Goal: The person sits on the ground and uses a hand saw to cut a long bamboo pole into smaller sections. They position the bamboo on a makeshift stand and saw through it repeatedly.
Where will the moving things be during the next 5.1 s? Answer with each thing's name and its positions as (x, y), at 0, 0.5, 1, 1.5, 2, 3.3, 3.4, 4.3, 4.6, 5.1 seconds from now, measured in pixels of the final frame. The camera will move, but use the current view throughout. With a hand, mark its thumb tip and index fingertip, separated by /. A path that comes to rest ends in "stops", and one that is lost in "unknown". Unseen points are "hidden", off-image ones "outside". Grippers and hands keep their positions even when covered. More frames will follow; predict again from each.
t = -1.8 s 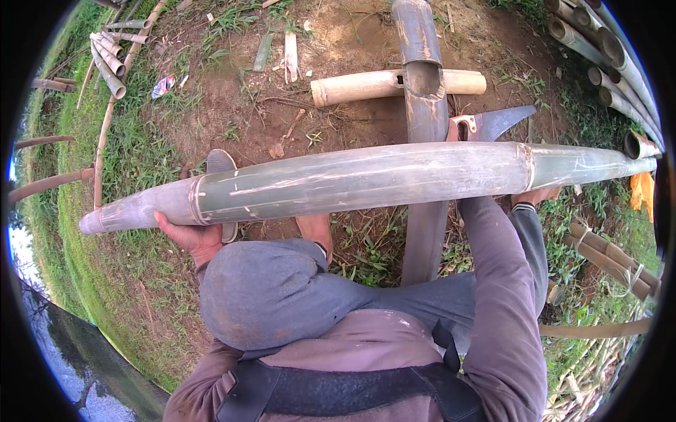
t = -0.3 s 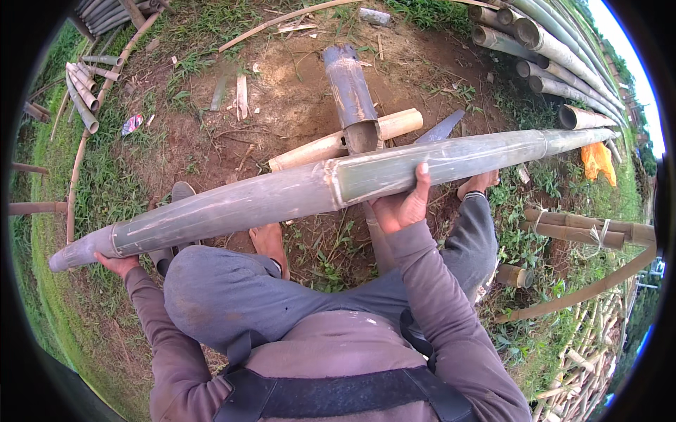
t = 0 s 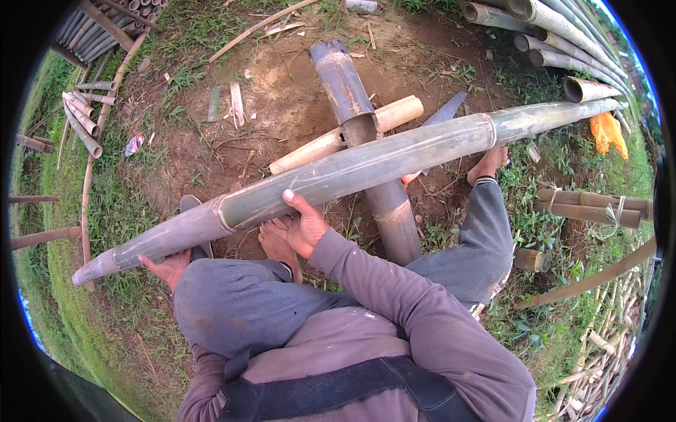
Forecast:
long green bamboo pole: (343, 173) (277, 186) (363, 151) (381, 157) (356, 162) (347, 178) stops
thin pale bamboo strip: (280, 16) (280, 16) (280, 16) (280, 16) (280, 16) (280, 16) (280, 16) outside outside hidden
left hand: (140, 254)/(159, 240) (160, 238)/(175, 218) (163, 231)/(179, 211) (152, 231)/(165, 224) (157, 242)/(167, 242) (229, 98)/(225, 91) (230, 76)/(228, 71) (269, 140)/(245, 114) (260, 122)/(249, 102) (374, 136)/(419, 99)
right hand: (287, 191)/(281, 189) (325, 203)/(319, 205) (447, 129)/(428, 118) (374, 153)/(371, 159) (401, 181)/(402, 183) (367, 7)/(370, 14) (365, 5)/(368, 12) outside outside unknown

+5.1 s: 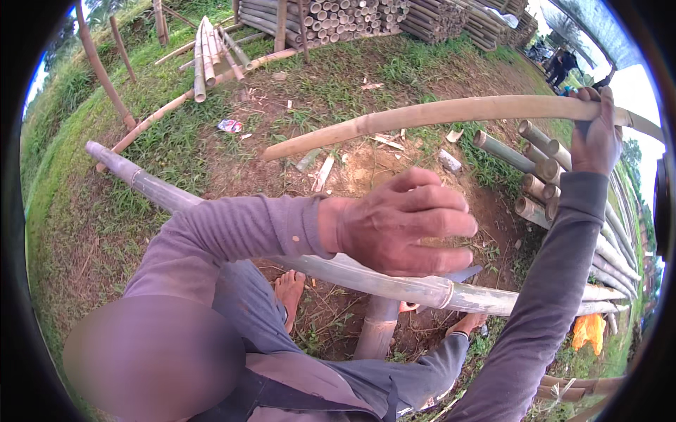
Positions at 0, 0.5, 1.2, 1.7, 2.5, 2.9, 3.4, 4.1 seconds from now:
thin pale bamboo strip: (528, 107) (622, 265) (374, 5) (148, 184) (149, 212) (152, 215) (152, 215) (189, 221)
left hand: (438, 262)/(462, 258) (486, 280)/(483, 278) (420, 241)/(425, 242) (290, 246)/(294, 227) (231, 219)/(232, 216) (214, 217)/(218, 214) (211, 217)/(215, 214) (276, 245)/(283, 219)

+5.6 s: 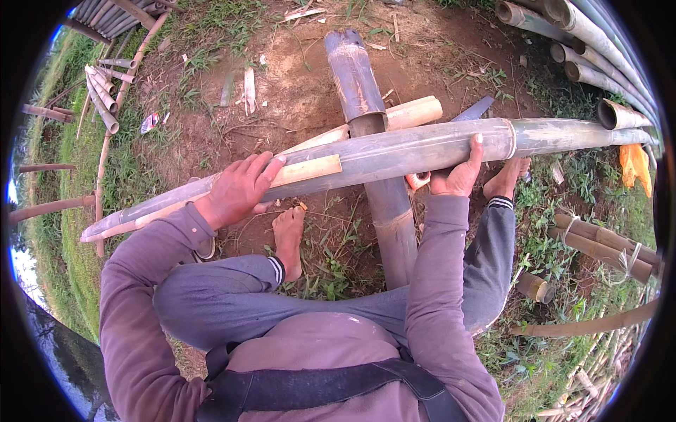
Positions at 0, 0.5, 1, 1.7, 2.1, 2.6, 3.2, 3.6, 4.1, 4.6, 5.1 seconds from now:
long green bamboo pole: (370, 157) (341, 152) (344, 229) (326, 229) (323, 212) (332, 203) (333, 185) (332, 181) (336, 170) (330, 163) (330, 163)
hand saw with orange handle: (465, 116) (456, 133) (483, 202) (408, 249) (395, 245) (376, 240) (355, 238) (360, 263) (362, 262) (400, 229) (401, 209)
thin pale bamboo strip: (201, 196) (210, 207) (197, 206) (163, 241) (148, 251) (187, 231) (190, 229) (188, 230) (187, 230) (131, 268) (181, 225)
left hand: (263, 208)/(281, 159) (285, 209)/(295, 169) (286, 179)/(291, 150) (319, 166)/(322, 147) (324, 164)/(320, 149) (313, 168)/(315, 148) (311, 167)/(312, 146) (310, 170)/(311, 149) (311, 168)/(313, 148) (226, 184)/(225, 153) (185, 237)/(177, 197)
right hand: (482, 140)/(467, 128) (409, 175)/(420, 158) (478, 217)/(486, 216) (403, 303)/(418, 289) (405, 295)/(425, 274) (380, 297)/(407, 271) (367, 291)/(390, 268) (371, 310)/(390, 288) (372, 308)/(391, 285) (401, 279)/(429, 250) (411, 257)/(434, 225)

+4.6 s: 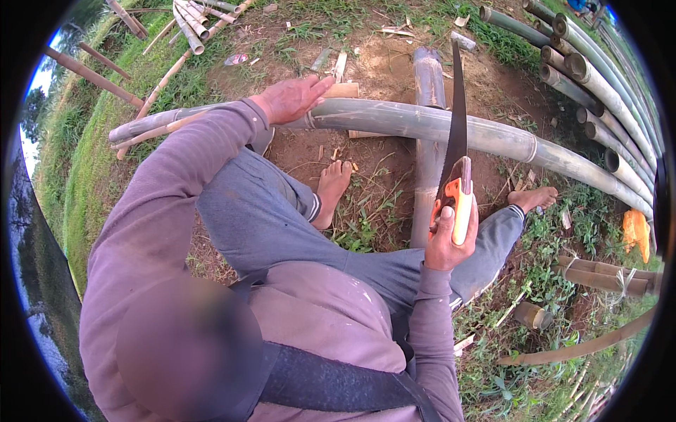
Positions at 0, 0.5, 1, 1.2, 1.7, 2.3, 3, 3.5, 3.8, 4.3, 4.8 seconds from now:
long green bamboo pole: (407, 119) (407, 119) (407, 119) (407, 119) (441, 130) (433, 128) (428, 129) (445, 131) (448, 130) (431, 128) (425, 127)
hand saw with orange handle: (457, 153) (457, 146) (464, 158) (462, 155) (535, 150) (501, 191) (481, 193) (481, 193) (481, 193) (472, 194) (472, 192)
thin pale bamboo strip: (195, 118) (294, 89) (162, 221) (161, 220) (224, 202) stops
left hand: (317, 103)/(329, 80) (283, 104)/(301, 70) (282, 182)/(293, 157) (298, 174)/(309, 151) (296, 138)/(316, 98) (298, 136)/(319, 97) (303, 140)/(317, 96) (301, 136)/(313, 96) (302, 134)/(312, 96) (308, 135)/(319, 96) (310, 137)/(321, 98)
right hand: (447, 205)/(469, 192) (455, 193)/(474, 178) (458, 216)/(472, 210) (461, 210)/(468, 211) (495, 197)/(507, 206) (464, 206)/(480, 212) (411, 196)/(446, 184) (410, 197)/(444, 188) (409, 195)/(444, 186) (446, 219)/(457, 219) (443, 218)/(450, 217)

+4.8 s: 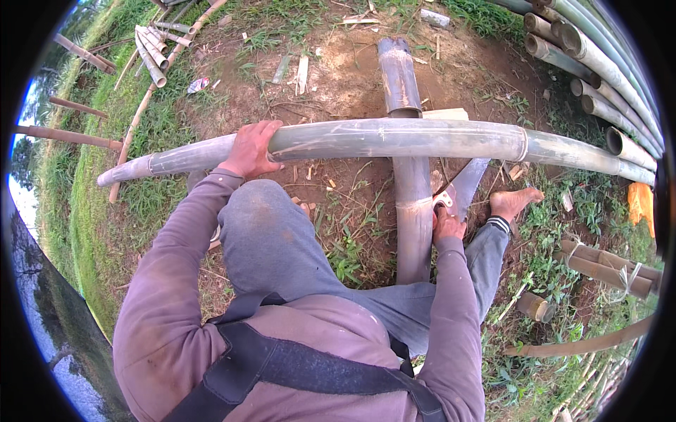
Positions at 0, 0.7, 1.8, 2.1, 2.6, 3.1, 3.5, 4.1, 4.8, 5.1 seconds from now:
long green bamboo pole: (396, 137) (422, 135) (389, 133) (389, 132) (389, 134) (388, 135) (388, 130) (383, 134) (389, 135) (389, 134)
hand saw with orange handle: (461, 190) (513, 242) (381, 202) (379, 203) (381, 229) (382, 229) (375, 206) (379, 222) (383, 186) (387, 217)
left hand: (278, 165)/(280, 122) (309, 162)/(324, 110) (350, 161)/(353, 118) (349, 160)/(354, 117) stops
right hand: (433, 218)/(441, 215) (473, 265)/(482, 267) (387, 266)/(416, 246) (386, 265)/(413, 246) (382, 294)/(406, 275) (384, 291)/(408, 273) (386, 259)/(405, 242) (383, 283)/(406, 264) (394, 244)/(413, 228) (393, 283)/(415, 264)

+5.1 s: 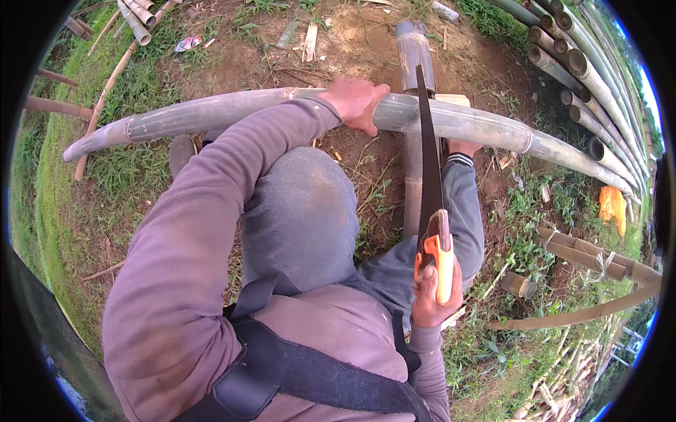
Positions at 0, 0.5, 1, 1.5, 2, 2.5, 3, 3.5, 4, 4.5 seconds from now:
hand saw with orange handle: (432, 192) (431, 128) (431, 196) (426, 158) (426, 143) (428, 131) (429, 141) (428, 129) (429, 125) (428, 131)
left hand: (369, 129)/(379, 91) (369, 136)/(386, 88) (349, 131)/(361, 89) stops
right hand: (429, 257)/(444, 238) (436, 187)/(455, 174) (424, 261)/(432, 259) (422, 217)/(428, 218) (417, 201)/(425, 203) (411, 181)/(425, 179) (425, 208)/(445, 192) (434, 191)/(451, 175) (431, 181)/(445, 167) (428, 191)/(444, 174)

